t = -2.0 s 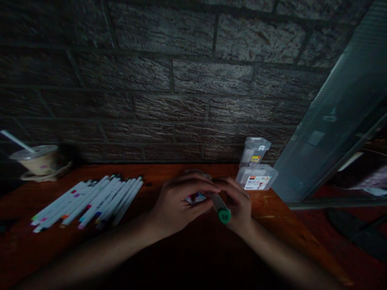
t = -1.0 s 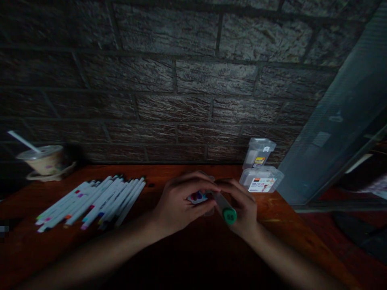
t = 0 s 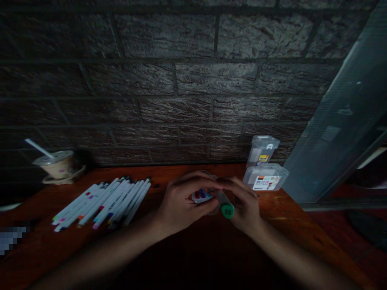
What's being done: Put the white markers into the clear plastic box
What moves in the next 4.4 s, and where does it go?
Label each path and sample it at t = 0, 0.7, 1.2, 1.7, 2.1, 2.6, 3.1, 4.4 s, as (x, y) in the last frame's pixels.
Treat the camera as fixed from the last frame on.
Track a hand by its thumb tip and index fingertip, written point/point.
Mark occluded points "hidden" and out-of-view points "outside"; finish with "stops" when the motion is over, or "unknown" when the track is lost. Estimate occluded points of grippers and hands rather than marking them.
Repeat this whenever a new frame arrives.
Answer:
white marker with green ends: (223, 202) (224, 200) (212, 184) (208, 170) (195, 169) (192, 180) (195, 180) (214, 155)
left hand: (219, 198)/(222, 190) (219, 198)/(222, 190) (215, 189)/(214, 181) (199, 174)/(199, 162) (197, 177)/(198, 172) (196, 173)/(200, 171) (198, 174)/(202, 169) (193, 164)/(197, 155)
right hand: (215, 195)/(212, 188) (215, 193)/(212, 188) (214, 192)/(212, 188) (225, 177)/(226, 173) (192, 175)/(193, 169) (197, 188)/(183, 166) (208, 191)/(193, 165) (238, 150)/(236, 148)

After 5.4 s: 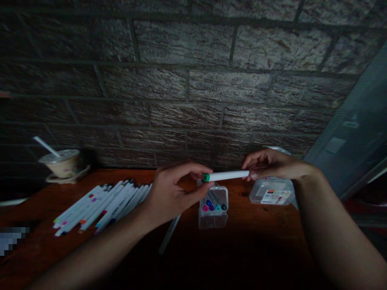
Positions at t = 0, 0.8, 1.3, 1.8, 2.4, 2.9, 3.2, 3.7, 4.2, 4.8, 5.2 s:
white marker with green ends: (227, 176) (224, 164) (222, 165) (223, 165) (232, 164) (249, 199) (228, 197) (217, 203) stops
left hand: (209, 183)/(212, 175) (204, 173)/(207, 168) (205, 174)/(207, 166) (205, 174)/(208, 167) (204, 170)/(207, 170) (199, 176)/(205, 179) (203, 183)/(209, 185) (202, 185)/(210, 187) (202, 184)/(210, 190) (202, 185)/(205, 194) (202, 184)/(207, 190)
right hand: (249, 179)/(242, 173) (248, 167)/(246, 157) (247, 161)/(244, 155) (250, 167)/(245, 158) (252, 161)/(248, 158) (274, 199)/(273, 197) (246, 201)/(243, 202) (226, 210)/(217, 209) (221, 211)/(212, 213) (220, 211)/(214, 210) (225, 211)/(214, 202)

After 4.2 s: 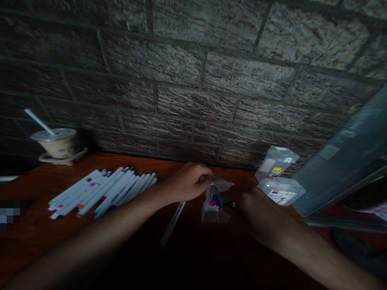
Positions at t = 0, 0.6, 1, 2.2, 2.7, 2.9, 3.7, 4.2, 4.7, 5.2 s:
white marker with yellow ends: hidden hidden hidden (155, 196) (183, 169) (216, 189) (211, 188) (209, 190) (208, 190) (207, 193)
left hand: (210, 179)/(218, 185) (210, 179)/(212, 189) (210, 179)/(215, 185) (153, 199)/(153, 199) (177, 179)/(183, 171) (203, 194)/(211, 183) (185, 193)/(193, 186) (184, 194)/(191, 188) stops
right hand: (228, 207)/(219, 208) (226, 207)/(220, 205) (233, 208)/(222, 198) (171, 238)/(169, 246) (216, 206)/(213, 199) (255, 179)/(243, 165) (230, 189)/(225, 184) (225, 196)/(225, 183) (225, 196)/(225, 188) (221, 198)/(221, 187)

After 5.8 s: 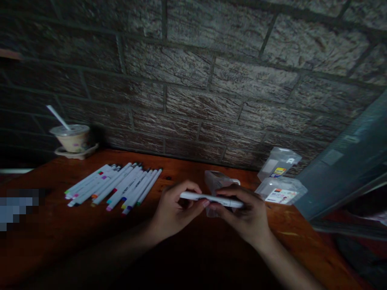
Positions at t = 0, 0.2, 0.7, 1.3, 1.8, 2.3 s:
white marker with yellow ends: (212, 200) (213, 201) (212, 194) (209, 191) (212, 193) (213, 191)
left hand: (205, 200)/(202, 198) (206, 201)/(207, 199) (193, 187)/(196, 190) (195, 186)/(194, 188) (193, 191)/(195, 189) (197, 191)/(197, 189)
right hand: (212, 205)/(216, 195) (213, 205)/(216, 198) (228, 189)/(229, 197) (224, 194)/(223, 188) (229, 193)/(224, 190) (225, 195)/(226, 190)

